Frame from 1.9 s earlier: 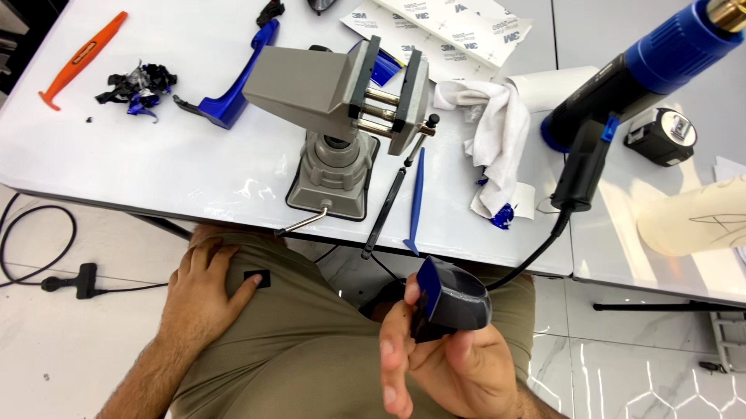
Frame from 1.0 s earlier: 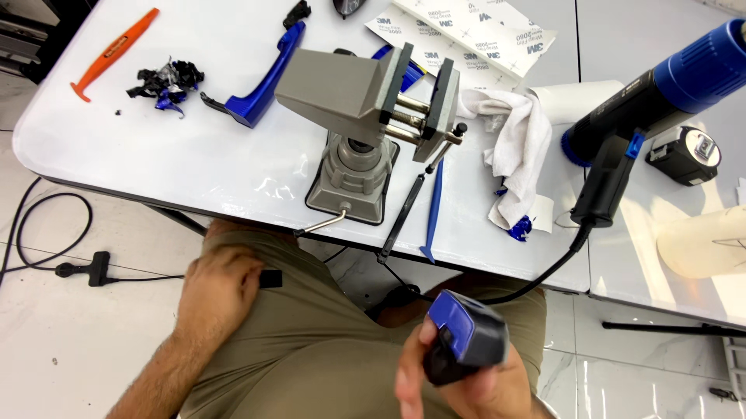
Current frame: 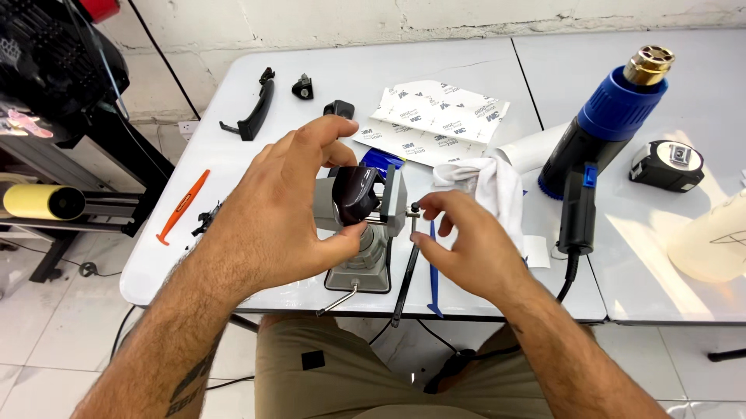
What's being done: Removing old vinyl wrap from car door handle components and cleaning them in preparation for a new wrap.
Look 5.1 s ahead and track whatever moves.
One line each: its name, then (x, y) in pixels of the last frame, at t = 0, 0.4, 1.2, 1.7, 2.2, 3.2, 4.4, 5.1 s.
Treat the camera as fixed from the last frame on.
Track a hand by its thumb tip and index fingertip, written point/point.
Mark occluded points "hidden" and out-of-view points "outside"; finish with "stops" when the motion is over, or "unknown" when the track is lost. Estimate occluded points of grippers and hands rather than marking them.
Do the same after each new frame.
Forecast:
black and blue door handle end cap: (356, 194) (362, 191) (364, 192) (375, 200) (376, 199) (385, 202) stops
metal vise crank handle: (414, 218) (419, 200) (420, 213) (416, 212) (418, 224) (415, 228) (425, 227) (415, 200)
left hand: (358, 229)/(353, 130) (364, 230)/(363, 130) (370, 234)/(374, 128) (375, 236)/(390, 134) (374, 235)/(390, 136) (382, 238)/(395, 139) (382, 240)/(397, 151) (387, 239)/(397, 184)
right hand: (418, 236)/(418, 209) (434, 201)/(414, 182) (484, 251)/(450, 182) (420, 225)/(411, 198) (421, 266)/(419, 241) (420, 253)/(422, 225) (423, 263)/(425, 244) (438, 189)/(424, 172)

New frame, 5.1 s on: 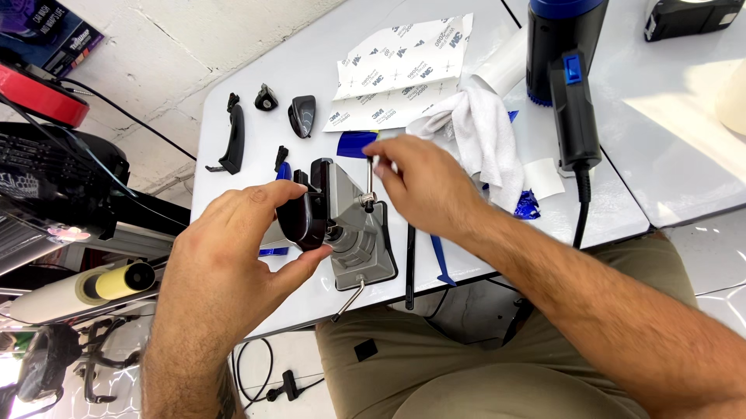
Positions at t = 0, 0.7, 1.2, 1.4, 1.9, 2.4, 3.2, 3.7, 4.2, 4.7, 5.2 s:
black and blue door handle end cap: (303, 219) (299, 216) (295, 223) (288, 224) (290, 234) (260, 251) (272, 250) (275, 249) (285, 230) (301, 224) (303, 220)
metal vise crank handle: (369, 182) (373, 219) (357, 205) (361, 203) (355, 185) (347, 208) (376, 227) (364, 231) (365, 232) (372, 229) (347, 170)
left hand: (323, 248)/(302, 192) (320, 251)/(296, 189) (324, 265)/(285, 188) (320, 270)/(283, 197) (311, 274)/(280, 213) (272, 290)/(261, 223) (291, 288)/(267, 224) (295, 280)/(268, 225) (281, 253)/(293, 199) (342, 252)/(301, 203) (330, 227)/(306, 205)
right hand: (382, 163)/(365, 150) (376, 261)/(382, 229) (346, 227)/(374, 196) (339, 151)/(392, 206) (349, 168)/(346, 145) (349, 233)/(342, 184) (358, 175)/(367, 231) (368, 238)/(347, 194) (370, 253)/(351, 188) (370, 248)/(363, 188) (342, 172)/(386, 203)

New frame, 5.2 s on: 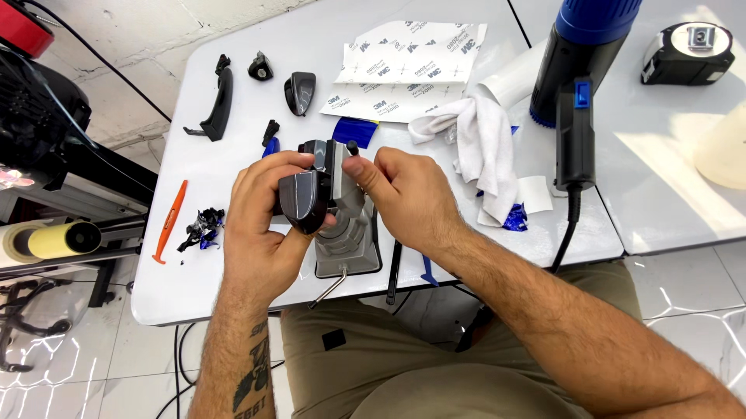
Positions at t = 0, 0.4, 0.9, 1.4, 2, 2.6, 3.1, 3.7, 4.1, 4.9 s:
black and blue door handle end cap: (304, 199) (297, 203) (292, 207) (292, 192) (305, 192) (303, 195) (303, 195) (272, 197) (264, 196) (251, 184)
metal vise crank handle: (354, 155) (366, 182) (375, 186) (372, 187) (368, 186) (365, 185) (358, 181) (370, 188) stops
left hand: (332, 210)/(310, 183) (315, 245)/(297, 177) (316, 246)/(296, 179) (287, 226)/(293, 158) (307, 235)/(299, 161) (311, 215)/(302, 165) (308, 220)/(298, 165) (302, 211)/(255, 164) (294, 219)/(245, 163) (282, 201)/(238, 155)
right hand: (351, 155)/(388, 195) (367, 175)/(368, 187) (372, 204)/(375, 207) (372, 206)/(373, 207) (376, 200)/(378, 196) (373, 189)/(380, 183) (365, 192)/(360, 155) (380, 217)/(371, 215) (375, 202)/(380, 191) (366, 187)/(362, 177)

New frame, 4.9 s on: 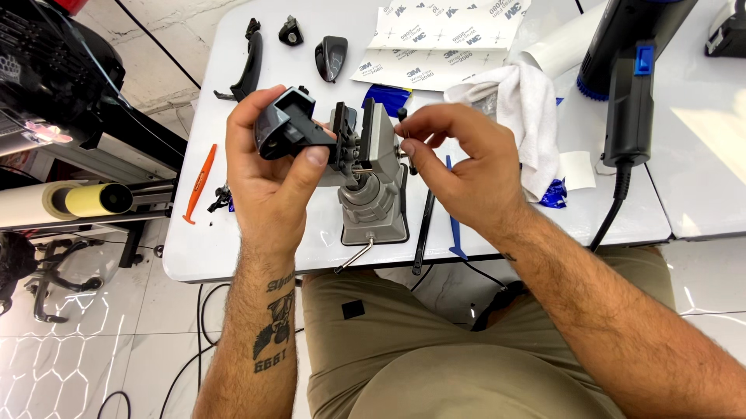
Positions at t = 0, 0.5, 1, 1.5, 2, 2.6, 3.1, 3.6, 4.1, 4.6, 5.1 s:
black and blue door handle end cap: (291, 128) (290, 141) (287, 235) (311, 247) (320, 245) (344, 249) (373, 259) (367, 264) (374, 262) (363, 295) (377, 305)
metal vise crank handle: (407, 141) (408, 150) (407, 147) (409, 147) (408, 153) (402, 162) (390, 167) stops
left hand: (321, 148)/(279, 97) (321, 165)/(270, 113) (312, 266)/(283, 199) (337, 276)/(307, 205) (341, 276)/(323, 204) (377, 284)/(343, 212) (375, 265)/(367, 227) (389, 282)/(358, 223) (392, 281)/(362, 228) (363, 345)/(389, 273) (371, 330)/(359, 289)
right hand: (406, 141)/(404, 128) (420, 185)/(405, 178) (409, 160)/(421, 147) (409, 160)/(417, 148) (409, 171)/(419, 136) (410, 171)/(428, 101) (381, 283)/(384, 267) (384, 283)/(393, 290) (397, 272)/(399, 294) (393, 319)/(390, 277) (392, 321)/(397, 282)

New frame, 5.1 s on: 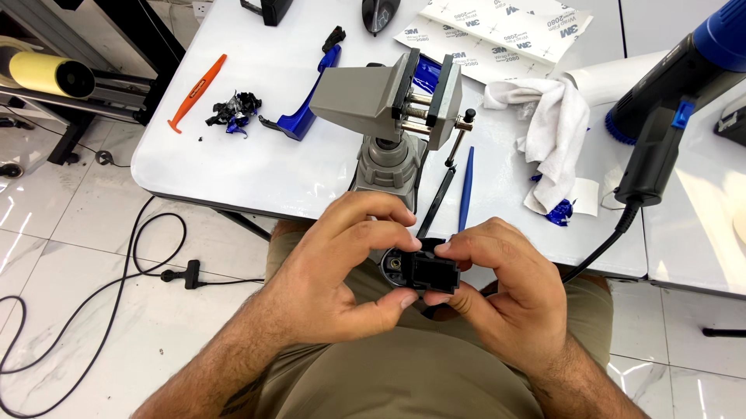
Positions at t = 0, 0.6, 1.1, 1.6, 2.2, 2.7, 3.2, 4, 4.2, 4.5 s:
black and blue door handle end cap: (420, 269) (415, 280) (425, 260) (422, 250) (429, 246) (433, 247) (434, 253) (440, 258) (437, 258) (427, 256)
left hand: (408, 293)/(414, 248) (409, 295)/(412, 261) (409, 289)/(404, 222) (401, 272)/(402, 223) (399, 264)/(387, 245) (432, 288)/(420, 216) (440, 286)/(422, 237) (422, 306)/(418, 210) (417, 286)/(414, 214) (401, 273)/(412, 222)
right hand: (426, 289)/(442, 252) (422, 297)/(439, 266) (453, 279)/(451, 272) (450, 278)/(438, 272) (449, 279)/(431, 271) (457, 280)/(464, 243) (473, 273)/(469, 253) (484, 282)/(481, 258) (476, 282)/(473, 259) (455, 289)/(457, 274)

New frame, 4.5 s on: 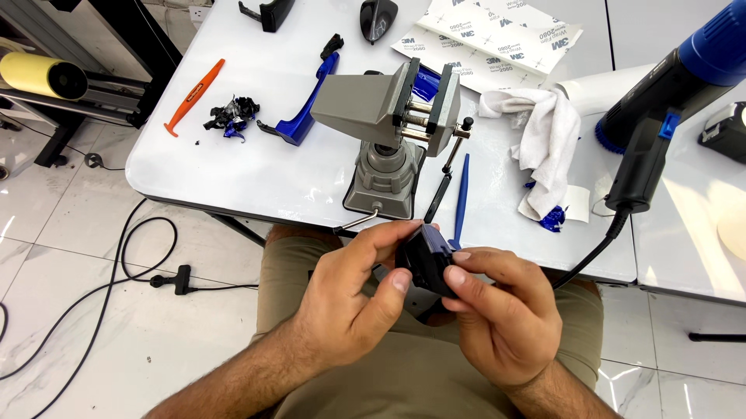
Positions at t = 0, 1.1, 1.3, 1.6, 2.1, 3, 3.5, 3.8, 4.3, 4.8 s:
black and blue door handle end cap: (427, 258) (418, 262) (420, 263) (422, 285) (422, 296) (411, 314) (424, 286) (431, 273) (422, 271) (388, 264)
left hand: (402, 275)/(412, 225) (394, 265)/(412, 235) (400, 265)/(414, 238) (409, 350)/(400, 258) (419, 331)/(414, 295) (414, 330)/(407, 308) (425, 314)/(414, 278) (428, 307)/(418, 260) (409, 302)/(412, 236) (396, 296)/(389, 240)
right hand: (453, 291)/(456, 276) (431, 304)/(434, 280) (443, 298)/(441, 270) (458, 286)/(446, 266) (444, 286)/(435, 272) (430, 292)/(417, 286) (457, 266)/(437, 258) (471, 257)/(441, 250) (441, 307)/(436, 253) (473, 212)/(484, 222)

